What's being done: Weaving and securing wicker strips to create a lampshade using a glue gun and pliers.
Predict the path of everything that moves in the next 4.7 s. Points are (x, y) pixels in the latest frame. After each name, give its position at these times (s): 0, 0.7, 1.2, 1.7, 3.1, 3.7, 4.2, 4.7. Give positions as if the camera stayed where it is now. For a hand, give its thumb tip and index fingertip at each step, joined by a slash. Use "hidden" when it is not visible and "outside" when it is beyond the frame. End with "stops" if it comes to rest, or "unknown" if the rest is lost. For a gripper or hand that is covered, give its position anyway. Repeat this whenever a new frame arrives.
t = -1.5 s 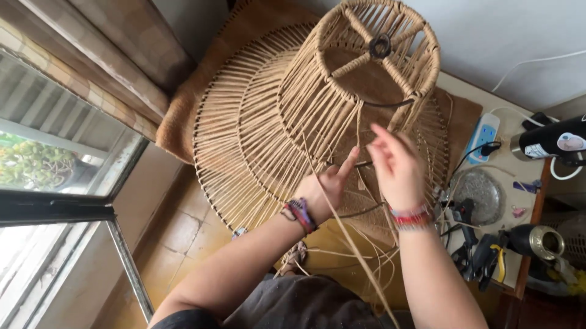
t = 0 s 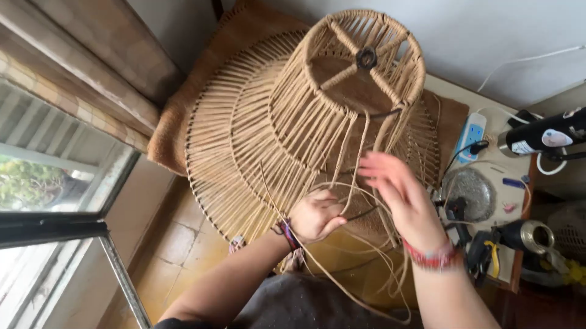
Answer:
long tan wicker strip: (346, 190) (346, 196) (342, 203) (315, 202) (359, 194) (338, 220) (325, 181) (323, 177)
left hand: (343, 221)/(338, 216) (339, 202)/(334, 205) (336, 194)/(343, 199) (323, 188)/(327, 201) (342, 199)/(332, 194) (319, 184)/(324, 195) (321, 175)/(332, 189) (322, 180)/(336, 189)
right hand: (381, 183)/(369, 161) (340, 225)/(335, 221) (343, 218)/(341, 228) (314, 221)/(314, 224) (408, 153)/(385, 137) (365, 192)/(366, 184) (324, 177)/(328, 165) (319, 175)/(328, 172)

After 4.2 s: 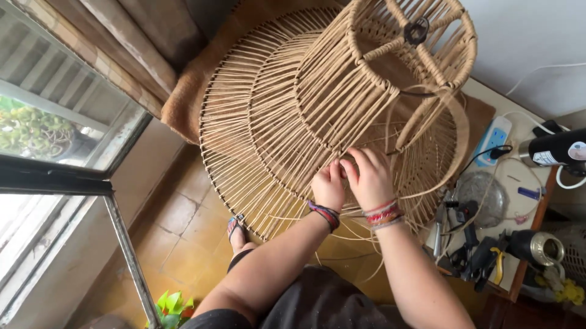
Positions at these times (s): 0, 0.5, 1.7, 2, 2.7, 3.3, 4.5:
long tan wicker strip: (340, 163) (338, 159) (356, 214) (347, 216) (324, 218) (318, 227) (319, 211)
left hand: (336, 157)/(345, 173) (336, 162)/(349, 173) (334, 169)/(343, 170) (318, 193)/(326, 198) (322, 209)/(325, 217) (313, 201)/(313, 206) (311, 209)/(315, 210)
right hand: (341, 158)/(347, 146) (336, 156)/(345, 154) (419, 206)/(397, 199) (371, 175)/(358, 170) (324, 239)/(326, 240) (321, 248)/(321, 253) (329, 220)/(330, 205)

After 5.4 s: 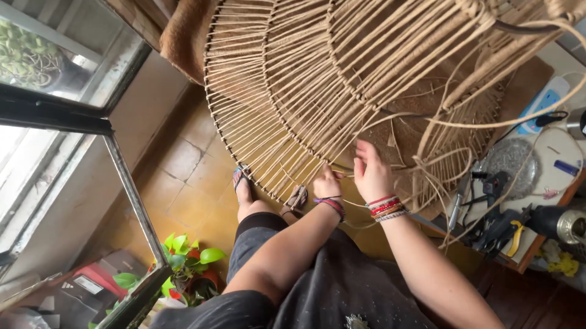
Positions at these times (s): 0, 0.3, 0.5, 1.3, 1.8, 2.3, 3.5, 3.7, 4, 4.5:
long tan wicker strip: (341, 174) (337, 165) (344, 161) (356, 194) (328, 214) (323, 213) (310, 200) (307, 206) (303, 204) (302, 219)
left hand: (330, 165)/(340, 175) (347, 164)/(345, 173) (347, 164)/(344, 176) (329, 170)/(339, 173) (306, 203)/(312, 205) (296, 215)/(294, 222) (307, 198)/(311, 201) (309, 197)/(310, 201) (300, 203)/(304, 205) (293, 212)/(296, 214)
right hand: (356, 159)/(357, 145) (332, 162)/(332, 164) (347, 140)/(346, 140) (401, 174)/(381, 179) (321, 225)/(324, 233) (332, 193)/(327, 206) (308, 224)/(307, 213) (304, 223)/(304, 206) (309, 239)/(309, 217) (321, 251)/(318, 241)

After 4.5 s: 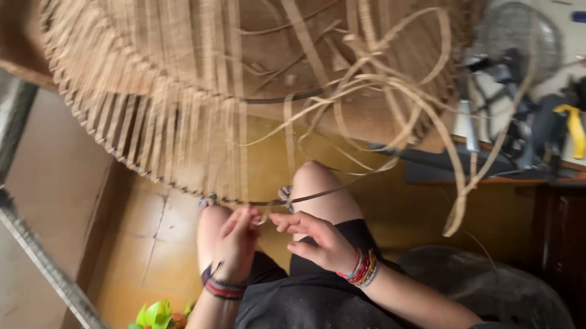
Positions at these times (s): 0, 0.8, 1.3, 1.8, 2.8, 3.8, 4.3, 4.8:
long tan wicker strip: (266, 216) (267, 213) (269, 215) (259, 209) (251, 203) (246, 201) (280, 184) (355, 178)
black binder clip: hidden (481, 61) (390, 153) (267, 278) (256, 217) (253, 100) (239, 101) (239, 101)
left hand: (250, 211)/(255, 212) (241, 211)/(256, 216) (249, 211)/(262, 217) (270, 231)/(259, 231) (251, 212)/(260, 220) (245, 209)/(249, 224) (228, 222)/(226, 226) (351, 195)/(349, 169)
right hand: (289, 245)/(280, 232) (500, 59)/(496, 50) (572, 32)/(576, 35) (281, 279)/(275, 266) (271, 219)/(257, 198) (258, 102)/(262, 67) (390, 107)/(407, 70) (380, 236)/(384, 206)

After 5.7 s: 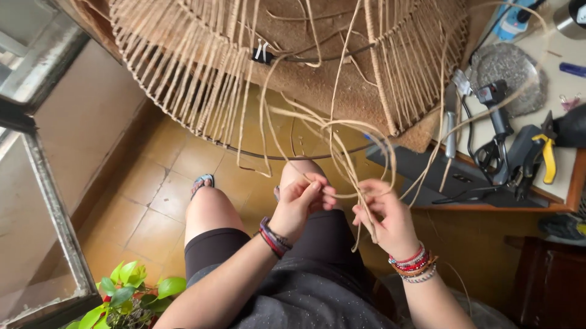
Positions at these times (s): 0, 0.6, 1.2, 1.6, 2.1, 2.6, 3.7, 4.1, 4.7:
long tan wicker strip: (350, 183) (389, 188) (365, 181) (328, 167) (355, 180) (338, 124) (361, 253) (337, 259) (311, 216)
left hand: (319, 184)/(324, 182) (372, 199)/(374, 189) (363, 168)/(375, 161) (332, 146)/(349, 145) (349, 184)/(357, 194) (329, 120)/(343, 139) (364, 270)/(381, 273) (305, 254)/(322, 266) (279, 219)/(291, 211)
right hand: (358, 208)/(367, 182) (380, 204)/(377, 194) (377, 219)/(379, 185) (347, 231)/(345, 224) (363, 182)/(359, 179) (360, 120)/(356, 114) (394, 272)/(390, 272) (384, 306)/(370, 301) (418, 285)/(386, 262)

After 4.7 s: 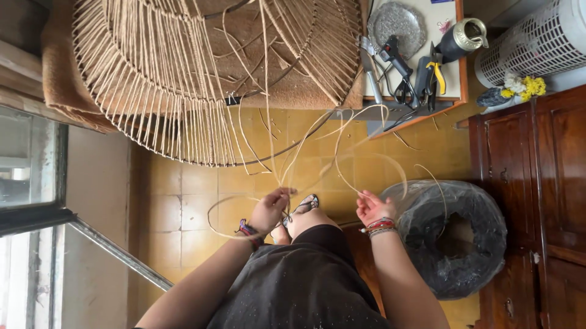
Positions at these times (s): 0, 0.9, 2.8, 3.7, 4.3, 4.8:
long tan wicker strip: (307, 187) (296, 146) outside (217, 9) (216, 13) (243, 5)
left hand: (289, 201)/(294, 193) (295, 150)/(291, 155) (196, 0)/outside (197, 6)/outside (214, 29)/(231, 28) (267, 110)/(276, 107)
right hand: (389, 198)/(366, 193) (320, 152)/(323, 145) (273, 63)/(264, 68) (278, 45)/(267, 44) outside/(221, 9) outside

